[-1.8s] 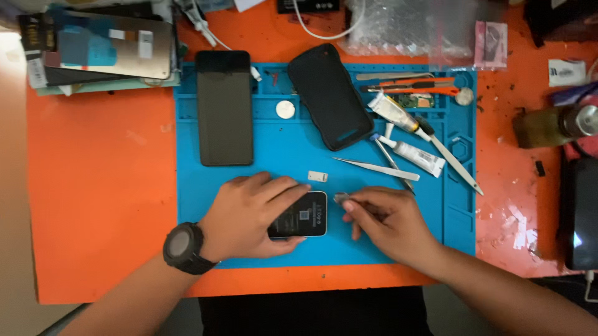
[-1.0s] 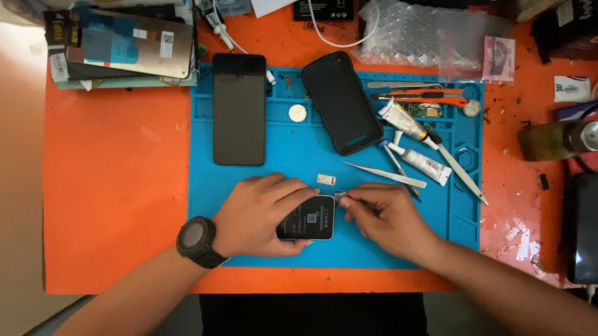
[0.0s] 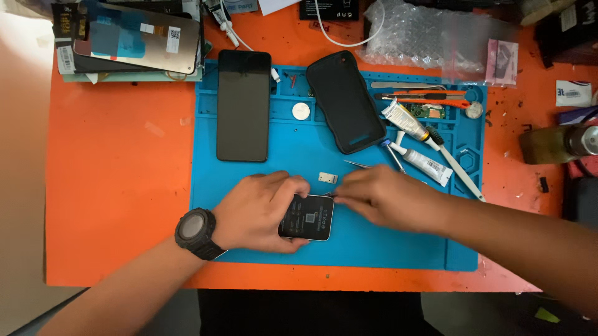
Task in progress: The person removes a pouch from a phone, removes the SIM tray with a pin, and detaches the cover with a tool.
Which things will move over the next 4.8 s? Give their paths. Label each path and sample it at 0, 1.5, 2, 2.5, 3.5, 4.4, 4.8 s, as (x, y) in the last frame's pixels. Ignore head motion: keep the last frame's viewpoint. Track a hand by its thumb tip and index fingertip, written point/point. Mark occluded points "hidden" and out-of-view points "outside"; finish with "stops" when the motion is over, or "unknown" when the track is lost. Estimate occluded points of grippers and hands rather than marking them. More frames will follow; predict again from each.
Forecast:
pink phone with printed black screen film: (290, 217) (292, 221) (303, 151) (271, 160) (271, 165) (275, 170) (274, 169)
small metal pry tool with dark handle: (337, 195) (337, 202) (374, 187) (347, 188) (341, 199) stops
left hand: (302, 240)/(306, 193) (302, 241)/(299, 207) (295, 162)/(275, 106) (277, 134)/(267, 130) (288, 140)/(270, 137) (287, 148)/(278, 148) (283, 143)/(274, 142)
right hand: (339, 197)/(329, 199) (322, 216)/(321, 204) (349, 194)/(347, 183) (347, 191)/(338, 196) (329, 191)/(325, 195) (325, 188)/(323, 195) (324, 191)/(321, 194)

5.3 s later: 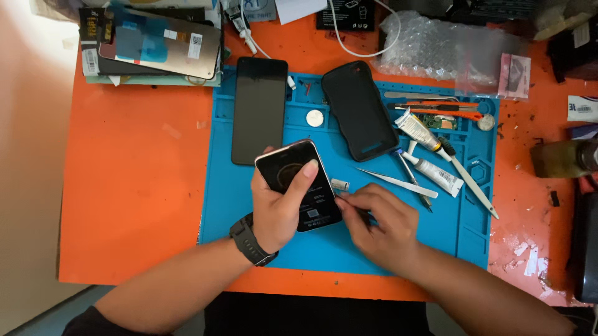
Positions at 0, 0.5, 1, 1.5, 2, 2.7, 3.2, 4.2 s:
pink phone with printed black screen film: (299, 186) (304, 186) (301, 175) (313, 186) (318, 189) (323, 194) (326, 198) (328, 196)
small metal pry tool with dark handle: (350, 202) (351, 195) (361, 186) (357, 187) (357, 182) (359, 175) (363, 171) (362, 168)
left hand: (315, 168)/(308, 163) (283, 160)/(305, 145) (280, 145)/(300, 134) (300, 157)/(319, 154) (307, 161)/(324, 158) (317, 162)/(334, 161) (323, 166)/(338, 163) (322, 165)/(327, 153)
right hand: (339, 199)/(342, 201) (342, 196)/(349, 203) (360, 187)/(361, 192) (350, 188)/(350, 192) (352, 184)/(351, 190) (356, 176)/(357, 183) (358, 172)/(359, 182) (362, 176)/(359, 176)

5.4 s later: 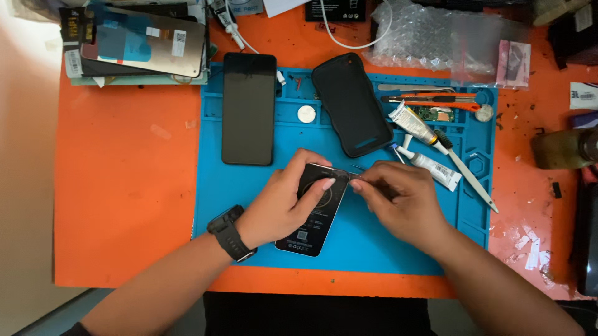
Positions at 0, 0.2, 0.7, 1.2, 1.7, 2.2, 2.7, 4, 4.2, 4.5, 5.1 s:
pink phone with printed black screen film: (312, 210) (310, 213) (310, 218) (306, 207) (302, 218) (303, 218) (302, 218) (330, 192) (358, 224) (334, 207) (287, 188)
small metal pry tool with dark handle: (357, 177) (360, 183) (362, 195) (352, 190) (351, 198) (349, 200) (344, 201) hidden hidden (376, 183) (343, 190)
left hand: (329, 180)/(333, 169) (325, 184)/(331, 172) (330, 197)/(335, 181) (331, 214)/(314, 167) (324, 231)/(316, 181) (324, 231)/(319, 177) (319, 230)/(314, 179) (314, 195)/(303, 156) (344, 284)/(332, 153) (339, 222)/(343, 168) (290, 168)/(284, 147)
right hand: (354, 180)/(355, 189) (354, 188)/(358, 199) (354, 204)/(362, 213) (350, 193)/(347, 193) (354, 201)/(350, 204) (351, 201)/(345, 207) (345, 203)/(337, 205) (327, 258)/(349, 205) (377, 263)/(370, 193) (360, 196)/(347, 139) (345, 197)/(344, 184)

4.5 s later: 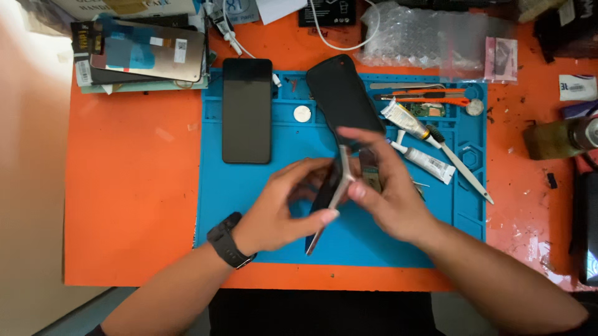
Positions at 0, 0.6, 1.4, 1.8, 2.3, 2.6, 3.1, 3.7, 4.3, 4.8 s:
pink phone with printed black screen film: (330, 198) (286, 183) (293, 188) (292, 189) (290, 188) (279, 179) (296, 200) (330, 178) (299, 176) (312, 189)
small metal pry tool with dark handle: (369, 173) (339, 183) (331, 177) (328, 181) (326, 185) (324, 188) (355, 185) (385, 196) (346, 186) (334, 182)
left hand: (335, 211)/(338, 161) (288, 163)/(283, 144) (301, 167)/(289, 159) (295, 165)/(287, 160) (287, 163)/(285, 165) (266, 157)/(265, 149) (302, 160)/(295, 144) (260, 187)/(320, 151) (323, 191)/(278, 115) (333, 213)/(304, 139)
right hand: (353, 184)/(341, 133) (341, 189)/(340, 177) (327, 179)/(328, 184) (322, 183)/(323, 192) (321, 189)/(327, 199) (326, 190)/(325, 198) (350, 184)/(337, 174) (338, 192)/(344, 184) (351, 183)/(345, 191) (338, 188)/(340, 190)

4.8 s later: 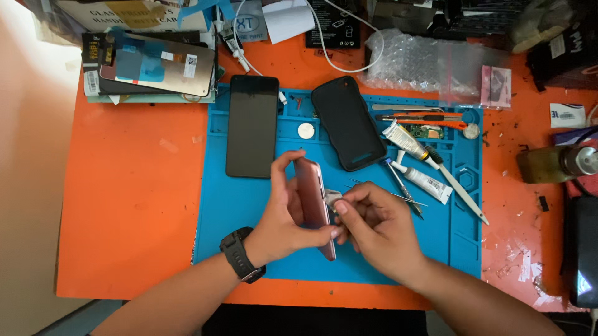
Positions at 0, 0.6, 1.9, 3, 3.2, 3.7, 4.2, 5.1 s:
pink phone with printed black screen film: (315, 206) (314, 205) (316, 208) (322, 216) (323, 222) (321, 219) (323, 219) (326, 223)
small metal pry tool with dark handle: (335, 200) (335, 203) (334, 205) (338, 201) (337, 203) (340, 201) (343, 199) (349, 204)
left hand: (335, 231)/(308, 157) (337, 230)/(306, 156) (339, 231)/(313, 157) (342, 243)/(320, 167) (343, 247)/(322, 169) (341, 245)/(319, 168) (345, 245)/(321, 170) (349, 255)/(332, 182)
right hand: (339, 206)/(341, 207) (337, 211)/(338, 209) (331, 211)/(336, 213) (337, 206)/(342, 209) (336, 208)/(341, 214) (339, 206)/(343, 207) (342, 205)/(347, 205) (343, 208)/(349, 216)

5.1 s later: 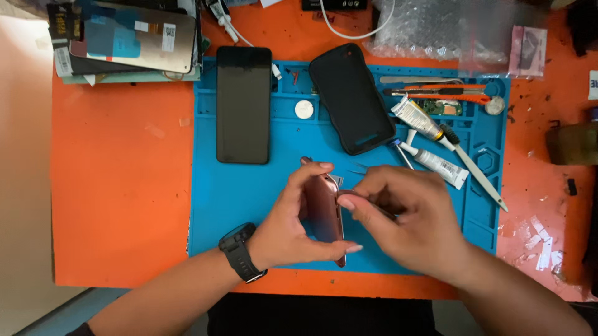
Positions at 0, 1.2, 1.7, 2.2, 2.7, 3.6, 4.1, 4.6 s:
pink phone with printed black screen film: (325, 215) (305, 195) (328, 220) (313, 190) (306, 187) (315, 204) (315, 202) (320, 218)
small metal pry tool with dark handle: (349, 195) hidden (402, 218) (372, 223) (370, 227) hidden hidden hidden
left hand: (350, 249)/(331, 169) (325, 210)/(293, 121) (291, 189)/(334, 182) (305, 194)/(306, 154) (327, 207)/(306, 143) (331, 210)/(325, 145) (333, 208)/(325, 142) (329, 205)/(333, 158)
right hand: (342, 200)/(350, 208) (326, 273)/(332, 187) (347, 230)/(355, 208) (333, 233)/(328, 191) (342, 225)/(328, 186) (310, 253)/(326, 247) (309, 253)/(323, 246) (307, 278)/(323, 261)

